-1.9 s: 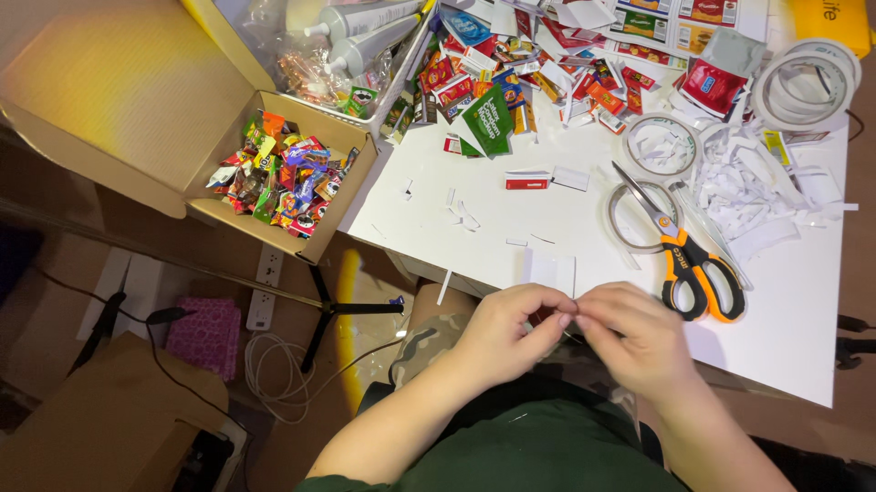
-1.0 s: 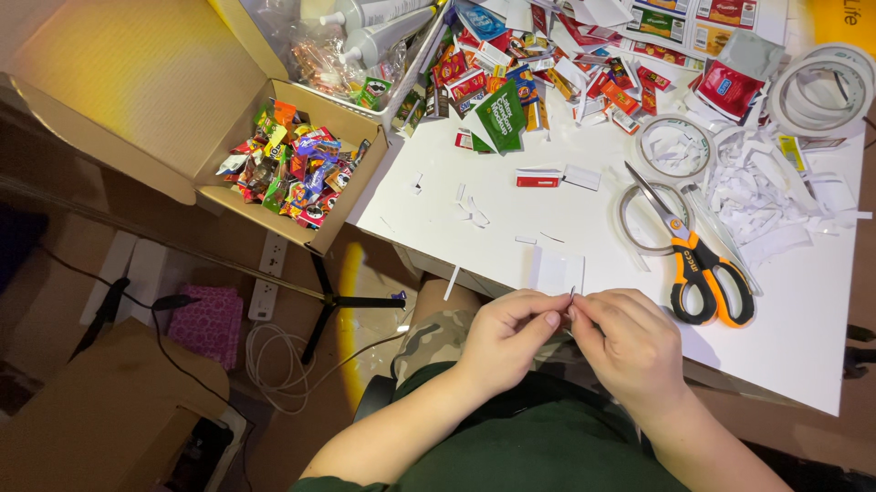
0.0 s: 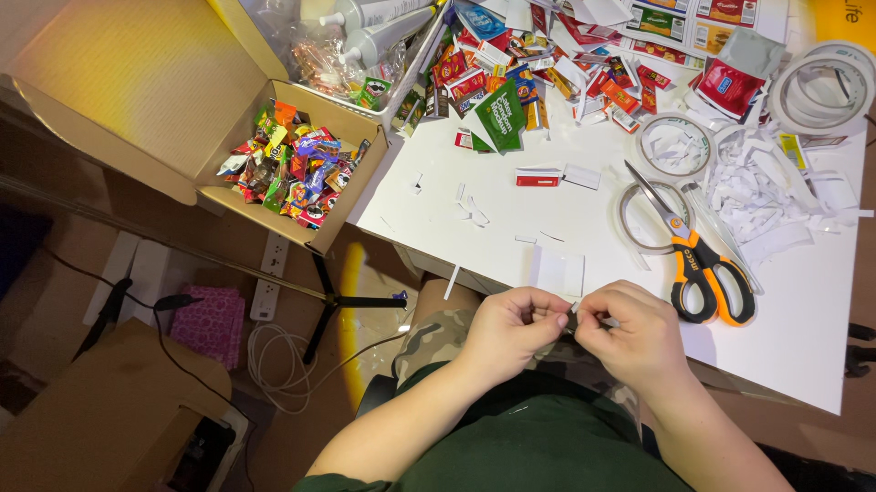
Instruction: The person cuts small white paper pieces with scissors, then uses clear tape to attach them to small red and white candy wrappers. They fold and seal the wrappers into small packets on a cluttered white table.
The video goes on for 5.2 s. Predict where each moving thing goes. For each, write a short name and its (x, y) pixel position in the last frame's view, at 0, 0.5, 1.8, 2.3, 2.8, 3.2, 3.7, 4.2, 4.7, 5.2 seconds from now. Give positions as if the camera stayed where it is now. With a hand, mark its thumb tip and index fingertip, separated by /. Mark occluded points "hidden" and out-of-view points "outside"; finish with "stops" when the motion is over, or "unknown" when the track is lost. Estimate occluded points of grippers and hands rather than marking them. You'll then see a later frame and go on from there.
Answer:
tiny black and white paper strip: (574, 309) (577, 310) (575, 326) (540, 287) (531, 247) hidden hidden hidden hidden (518, 251)
left hand: (565, 321)/(564, 310) (560, 320)/(564, 306) (568, 337)/(572, 326) (535, 298)/(540, 286) (517, 260)/(510, 256) (527, 238)/(528, 229) (517, 223)/(514, 224) (560, 263)/(567, 240) (562, 256)/(573, 241) (564, 270)/(577, 247)
right hand: (583, 306)/(581, 319) (648, 285)/(646, 284) (581, 315)/(581, 327) (621, 301)/(622, 304) (613, 295)/(613, 288) (609, 295)/(593, 283) (588, 243)/(573, 240) (573, 250)/(573, 242) (575, 254)/(580, 246) (580, 252)/(580, 250)

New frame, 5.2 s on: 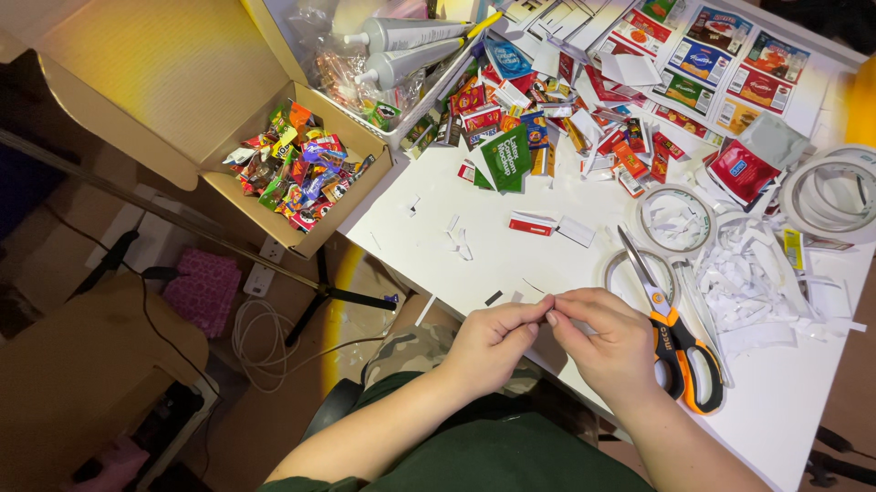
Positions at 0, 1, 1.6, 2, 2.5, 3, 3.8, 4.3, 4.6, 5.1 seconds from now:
left hand: (534, 325)/(551, 305) (539, 325)/(556, 303) (544, 325)/(555, 302) (542, 312)/(548, 299) (543, 316)/(547, 308) (555, 317)/(556, 310) (544, 308)/(545, 307) stops
right hand: (552, 312)/(552, 309) (557, 310)/(556, 304) (558, 304)/(552, 304) (560, 304)/(553, 306) (559, 311)/(558, 308) (566, 308)/(564, 309) (566, 299)/(564, 304) (559, 310)/(564, 305) (572, 310)/(563, 307) (563, 308)/(561, 301)

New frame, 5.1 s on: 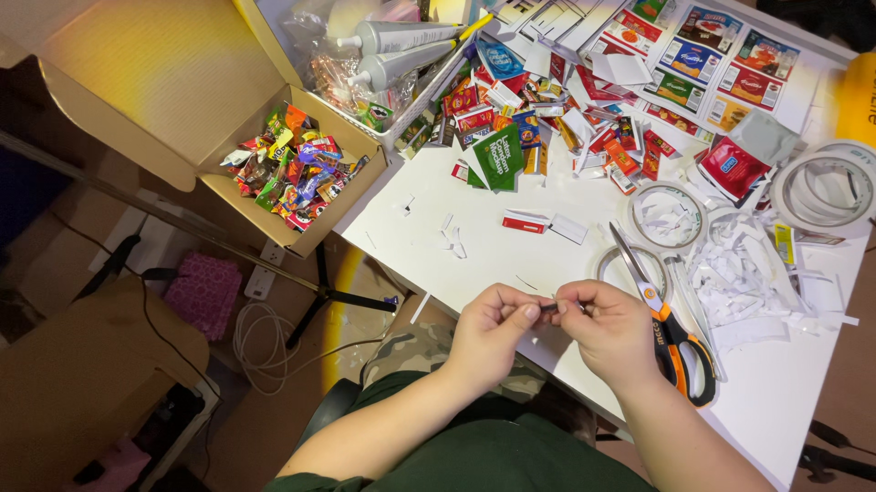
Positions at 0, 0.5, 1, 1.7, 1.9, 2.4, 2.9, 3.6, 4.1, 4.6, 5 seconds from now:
thin white tape roll: (632, 277) (632, 277) (632, 277) (628, 277) (627, 276) (715, 253) (611, 306) (611, 316) (648, 315) (629, 314) (573, 321)
tiny black and white paper strip: (549, 309) (493, 281) (487, 290) stops
left hand: (539, 309)/(543, 304) (489, 282)/(486, 279) (474, 295)/(469, 287) (488, 322)/(480, 320) (491, 336)/(490, 331) (502, 343)/(499, 337) (544, 344)/(553, 338) (575, 340)/(582, 332) (523, 240)/(534, 234) (514, 286)/(522, 266) (502, 355)/(504, 349)
right hand: (557, 306)/(554, 299) (581, 282)/(581, 280) (675, 267)/(663, 265) (604, 304)/(619, 294) (597, 299)/(611, 296) (755, 277)/(763, 284) (594, 356)/(598, 335) (594, 356)/(608, 342) (633, 340)/(637, 323) (580, 350)/(598, 334) (531, 358)/(538, 341)

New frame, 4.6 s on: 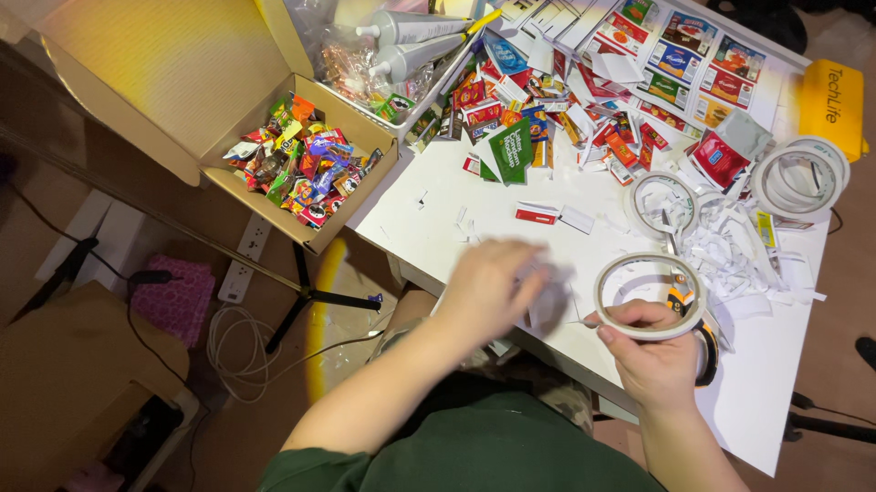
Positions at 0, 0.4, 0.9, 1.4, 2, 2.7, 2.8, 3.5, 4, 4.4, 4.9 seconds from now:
thin white tape roll: (650, 295) (600, 304) (593, 298) (606, 263) (625, 269) (600, 273) (598, 271) (595, 273) (603, 282) (610, 284) (622, 289)
tiny black and white paper strip: (507, 279) (507, 279) (507, 279) (513, 276) (473, 228) (534, 301) (535, 302) (541, 305) (540, 310) (543, 315) (549, 311)
left hand: (544, 272)/(548, 253) (534, 340)/(532, 334) (520, 334)/(522, 334) (503, 285)/(497, 283) (462, 236)/(468, 225) (521, 310)/(528, 299) (524, 312)/(531, 299) (528, 321)/(535, 306) (531, 321)/(532, 309) (533, 323)/(532, 313) (537, 317)/(540, 312)
right hand: (600, 332)/(617, 316) (554, 342)/(560, 325) (540, 332)/(552, 323) (553, 291)/(571, 276) (566, 294)/(590, 279) (540, 306)/(564, 288) (539, 309)/(565, 291) (543, 310)/(565, 292) (541, 314)/(564, 300) (541, 312)/(562, 300) (553, 315)/(573, 302)

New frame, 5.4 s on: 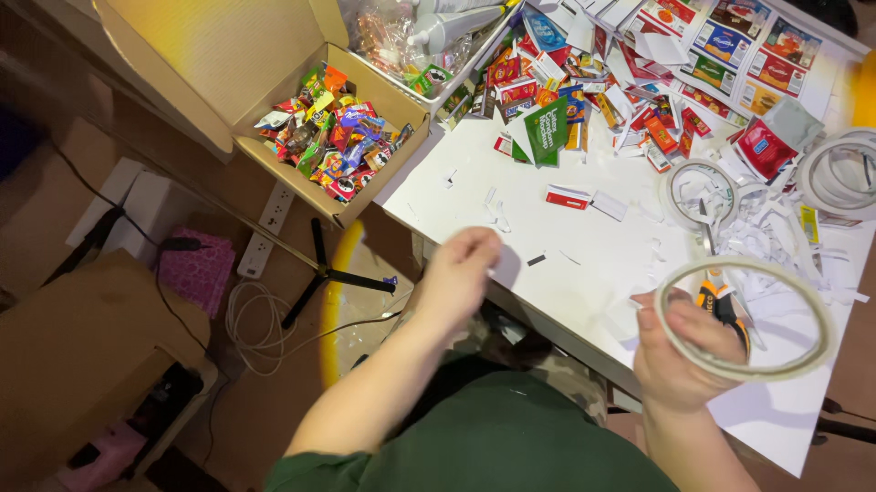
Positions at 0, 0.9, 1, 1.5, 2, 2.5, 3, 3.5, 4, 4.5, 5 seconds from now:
thin white tape roll: (743, 317) (680, 245) (684, 247) (662, 275) (662, 285) (645, 291) (640, 288) (644, 293) (677, 316) (647, 295) (652, 306)
tiny black and white paper strip: (535, 260) (535, 260) (541, 256) (561, 313) (575, 319) stops
left hand: (492, 244)/(502, 240) (521, 259)/(518, 249) (532, 267)/(530, 258) (551, 320)/(549, 321) (566, 326)/(565, 312) (568, 324)/(575, 325) (566, 327)/(576, 321) (568, 331)/(576, 323) (564, 326)/(564, 327) (584, 333)/(572, 328) (573, 323)/(571, 319)
right hand: (644, 315)/(671, 317) (661, 273)/(672, 258) (668, 276)/(678, 261) (603, 307)/(622, 288) (583, 317)/(615, 293) (584, 328)/(604, 310) (583, 331)/(601, 311) (581, 331)/(600, 316) (591, 326)/(614, 312) (585, 325)/(603, 318) (584, 329)/(599, 318)

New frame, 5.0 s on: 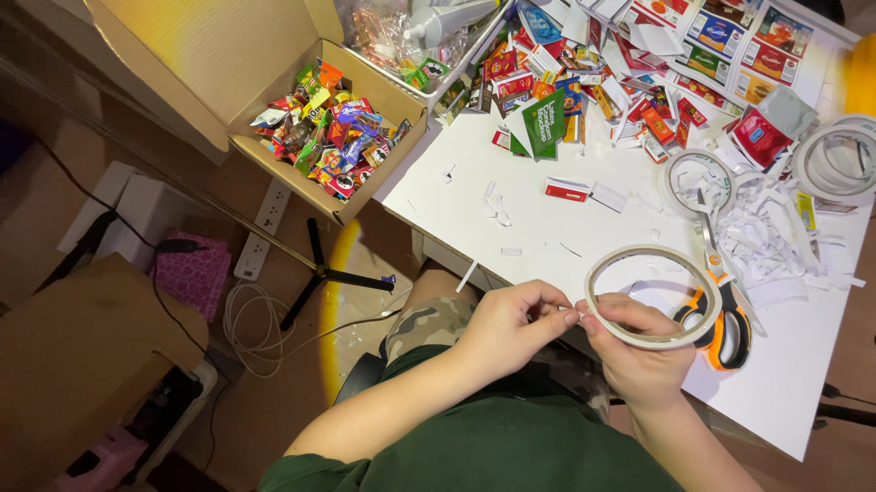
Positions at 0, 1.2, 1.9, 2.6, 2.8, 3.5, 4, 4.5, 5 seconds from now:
thin white tape roll: (653, 297) (633, 210) stops
folded white paper card: hidden (636, 318) (592, 299) (598, 281) stops
left hand: (574, 316)/(571, 313) (526, 281)/(537, 258) (554, 301)/(557, 301) (558, 305)/(558, 310) (558, 309)/(564, 311) (553, 314)/(558, 321) (554, 315)/(559, 319) (552, 315)/(552, 322) (556, 317)/(558, 316)
right hand: (585, 321)/(599, 310) (627, 265)/(642, 230) (569, 309)/(575, 285) (581, 313)/(581, 307) (577, 308)/(575, 304) (568, 315)/(565, 305) (576, 313)/(570, 309) (571, 317)/(568, 313) (571, 319)/(566, 314)

